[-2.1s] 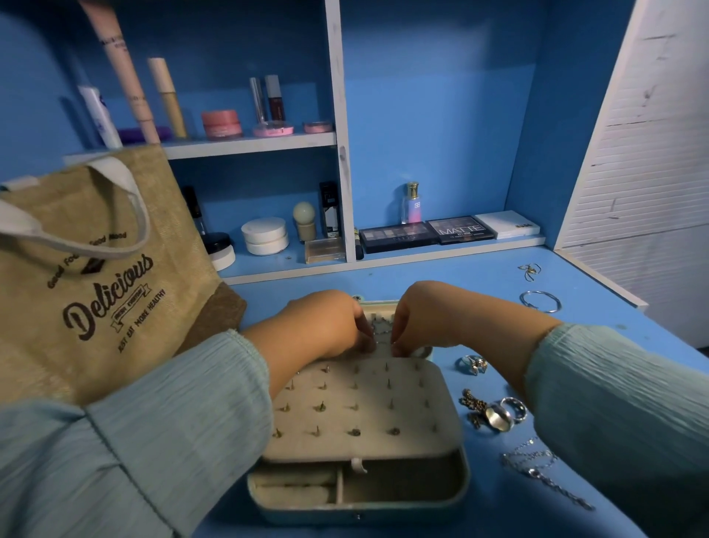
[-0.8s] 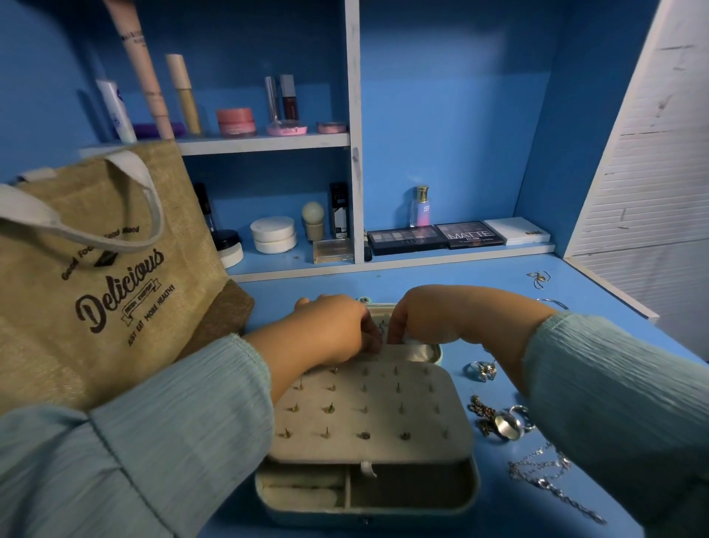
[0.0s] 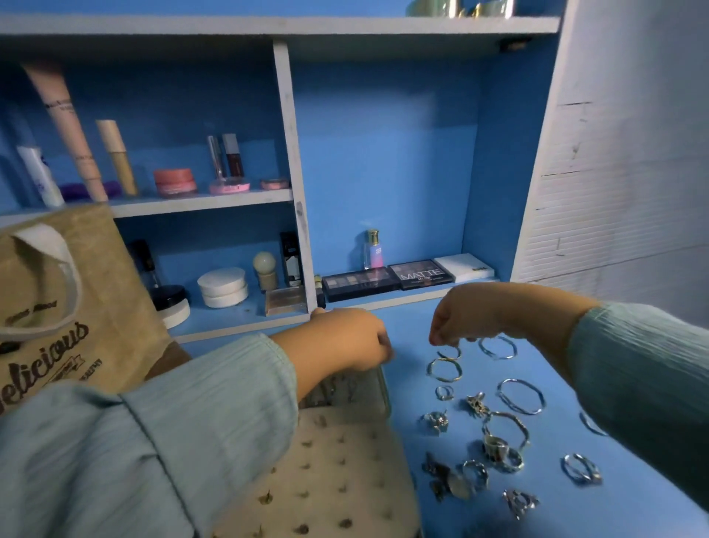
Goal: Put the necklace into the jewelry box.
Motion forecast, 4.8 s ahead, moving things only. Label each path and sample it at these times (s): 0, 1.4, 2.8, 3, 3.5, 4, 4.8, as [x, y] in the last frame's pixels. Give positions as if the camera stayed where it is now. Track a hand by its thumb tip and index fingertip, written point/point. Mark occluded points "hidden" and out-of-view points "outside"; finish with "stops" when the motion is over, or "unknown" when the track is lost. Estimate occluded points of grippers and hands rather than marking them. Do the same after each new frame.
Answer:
thin silver necklace: hidden [500, 312] [488, 349] [459, 345] [401, 337] [426, 328] [353, 321]
left hand: [396, 345]/[391, 347] [481, 311]/[480, 323] [486, 309]/[484, 320] [461, 311]/[459, 321] [424, 295]/[419, 304] [435, 300]/[431, 306] [346, 296]/[346, 306]
right hand: [431, 340]/[439, 344] [515, 314]/[506, 318] [433, 416]/[453, 421] [413, 400]/[427, 404] [381, 393]/[382, 392] [377, 387]/[387, 387] [366, 354]/[367, 356]

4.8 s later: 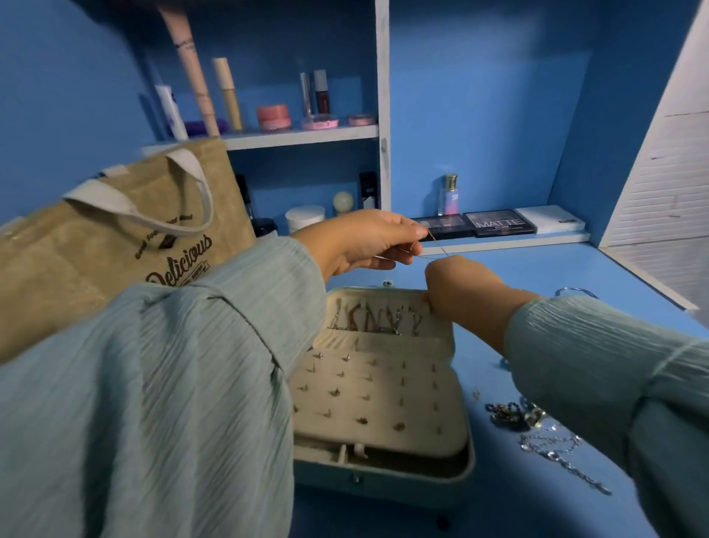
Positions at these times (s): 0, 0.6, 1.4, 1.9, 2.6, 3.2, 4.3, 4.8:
thin silver necklace: [432, 250] [405, 254] [356, 243] [358, 241] [405, 276] [426, 279] [425, 296] [418, 305]
left hand: [426, 228]/[425, 238] [398, 238]/[401, 245] [321, 228]/[327, 233] [314, 228]/[322, 233] [376, 271]/[385, 268] [414, 279]/[428, 282] [419, 314]/[422, 310] [416, 325]/[423, 322]
right hand: [436, 288]/[437, 291] [430, 279]/[426, 282] [391, 239]/[388, 241] [388, 242]/[385, 243] [430, 266]/[427, 273] [443, 270]/[434, 281] [437, 278]/[433, 285] [431, 294]/[426, 300]

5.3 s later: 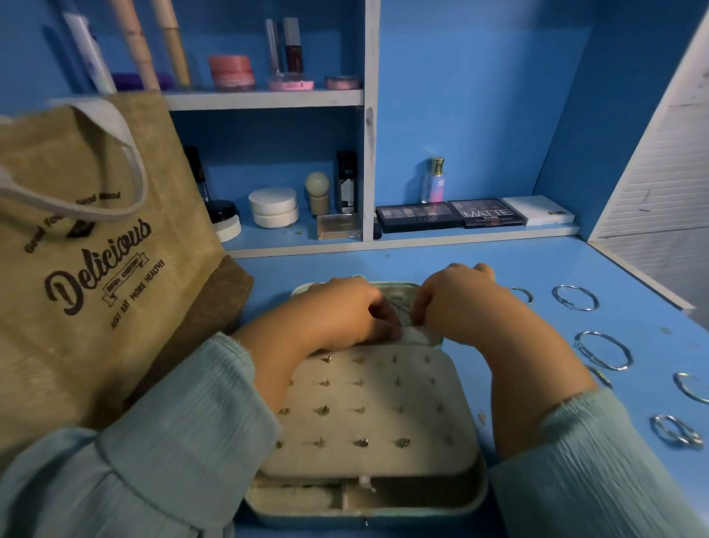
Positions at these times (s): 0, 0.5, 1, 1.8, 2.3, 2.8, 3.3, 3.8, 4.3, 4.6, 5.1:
teal jewelry box with hinged earring panel: [368, 408] [368, 408] [368, 408] [368, 408] [368, 408] [366, 409] [371, 394] [369, 355] [369, 366] [370, 369] [369, 372]
left hand: [408, 332]/[405, 334] [406, 326]/[402, 325] [405, 317]/[405, 319] [398, 324]/[405, 322] [302, 324]/[335, 317] [255, 379]/[293, 345] [261, 344]/[288, 361] [282, 296]/[294, 303] [288, 305]/[301, 299] [287, 306]/[294, 286] [288, 307]/[299, 278]
right hand: [437, 304]/[416, 304] [424, 310]/[399, 317] [441, 309]/[416, 307] [431, 307]/[407, 311] [412, 320]/[395, 323] [472, 398]/[418, 374] [478, 347]/[449, 365] [445, 280]/[429, 293] [445, 297]/[421, 300] [451, 307]/[429, 308] [429, 301]/[407, 283]

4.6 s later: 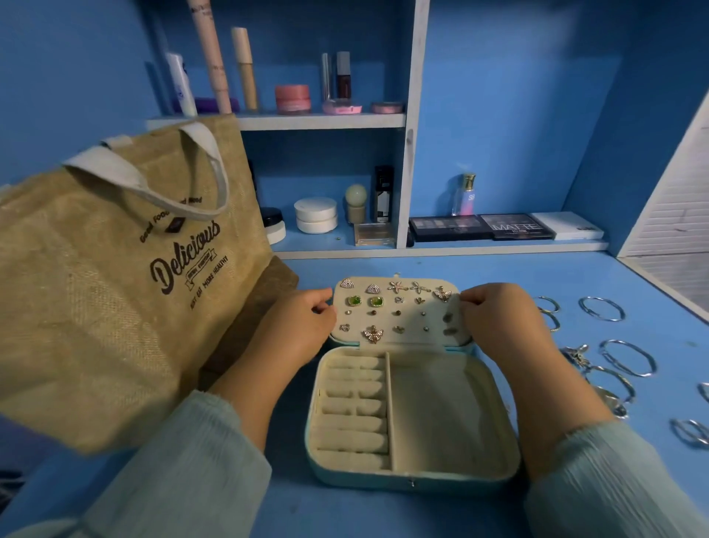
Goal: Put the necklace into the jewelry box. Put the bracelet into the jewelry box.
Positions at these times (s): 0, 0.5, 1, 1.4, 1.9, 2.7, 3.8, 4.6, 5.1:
teal jewelry box with hinged earring panel: [403, 361] [403, 363] [402, 361] [403, 362] [423, 408] stops
small silver hoop bracelet: [546, 305] [546, 305] [546, 305] [546, 305] [546, 305] [546, 305] [547, 299] [532, 301] [460, 348]
small silver hoop bracelet: [703, 392] [703, 392] [703, 392] [703, 392] [703, 392] [703, 392] [705, 361] [534, 301] [463, 348]
left hand: [331, 301]/[336, 284] [332, 302]/[341, 277] [335, 303]/[339, 277] [332, 306]/[336, 280] [373, 294]/[371, 292] [556, 294]/[554, 298] [544, 279]/[532, 291] [520, 282]/[520, 312] [449, 337]/[427, 336]
right hand: [480, 309]/[459, 310] [459, 302]/[439, 287] [455, 315]/[438, 293] [454, 313]/[439, 296] [481, 304]/[458, 294] outside outside [557, 288]/[557, 302] [479, 344]/[471, 356]

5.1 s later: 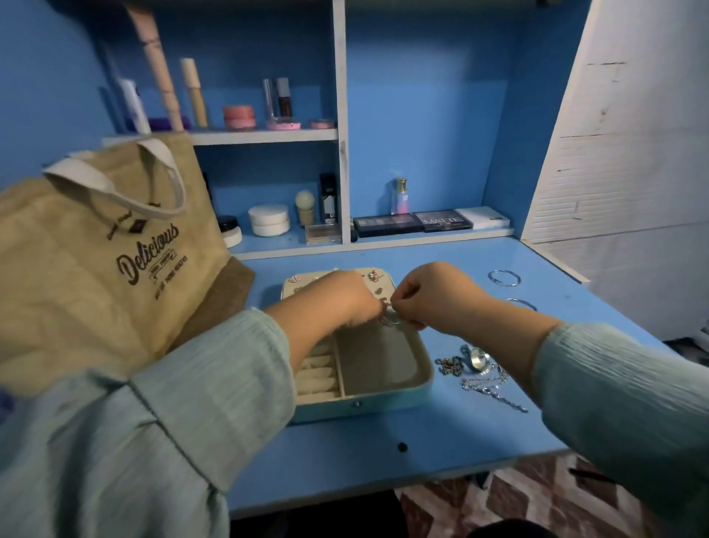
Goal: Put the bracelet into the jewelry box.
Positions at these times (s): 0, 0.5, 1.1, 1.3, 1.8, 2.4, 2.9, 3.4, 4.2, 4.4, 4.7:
small silver hoop bracelet: [391, 314] [389, 339] [391, 340] [391, 340] [395, 337] stops
small silver hoop bracelet: [393, 314] [390, 339] [393, 340] stops
large silver bangle: [504, 277] [504, 277] [504, 277] [504, 277] [504, 277] [504, 277] [504, 277] [506, 279] [512, 255] [495, 256] [446, 271]
large silver bangle: [521, 304] [521, 304] [521, 304] [521, 304] [521, 304] [521, 304] [521, 304] [532, 307] [516, 257] [500, 255] [450, 271]
left hand: [379, 304]/[364, 308] [368, 325]/[355, 294] [390, 336]/[379, 324] [387, 330]/[377, 319] [378, 317]/[375, 308] [458, 272]/[449, 276] [449, 273]/[437, 279] [502, 274]/[500, 276] [497, 240]/[502, 249] [479, 240]/[485, 247] [427, 257]/[436, 268]
right hand: [401, 305]/[396, 315] [383, 316]/[385, 319] [388, 344]/[393, 335] [388, 335]/[398, 332] [394, 317]/[393, 320] [535, 286]/[531, 294] [532, 300]/[533, 303] [536, 298]/[546, 305] [533, 249]/[531, 259] [514, 245]/[512, 251] [463, 260]/[461, 272]

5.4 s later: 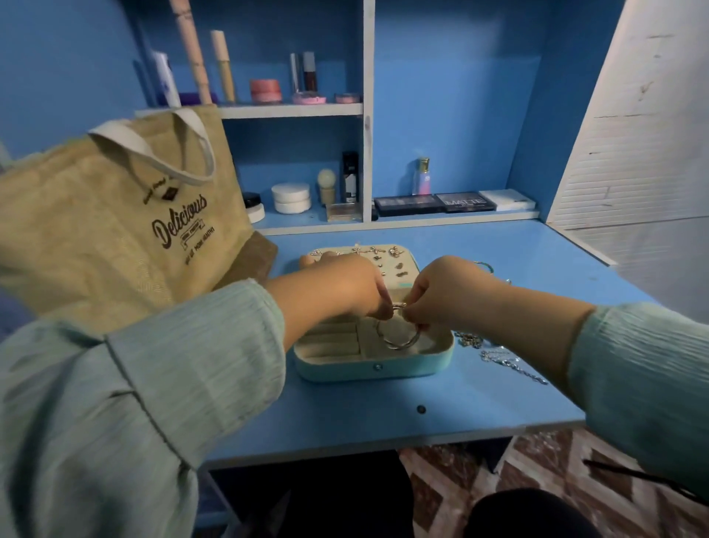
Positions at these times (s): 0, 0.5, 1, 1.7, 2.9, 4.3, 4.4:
large silver bangle: [397, 326] [388, 341] [387, 343] stops
large silver bangle: [398, 329] [390, 342] [390, 344] [388, 349] stops
medium silver hoop bracelet: [483, 267] [483, 267] [483, 267] [483, 267] [483, 264] [449, 270] [441, 277]
medium silver hoop bracelet: [524, 307] [524, 307] [524, 307] [524, 307] [533, 297] [453, 270] [445, 277]
left hand: [401, 308]/[393, 307] [385, 327]/[379, 313] [387, 321]/[377, 314] [481, 261]/[477, 263] [481, 257]/[475, 263] [445, 264]/[437, 281] [432, 270]/[425, 287]
right hand: [410, 312]/[411, 312] [399, 338]/[406, 334] [397, 338]/[404, 336] [543, 283]/[541, 287] [541, 285]/[553, 294] [461, 258]/[461, 261] [454, 267]/[452, 274]

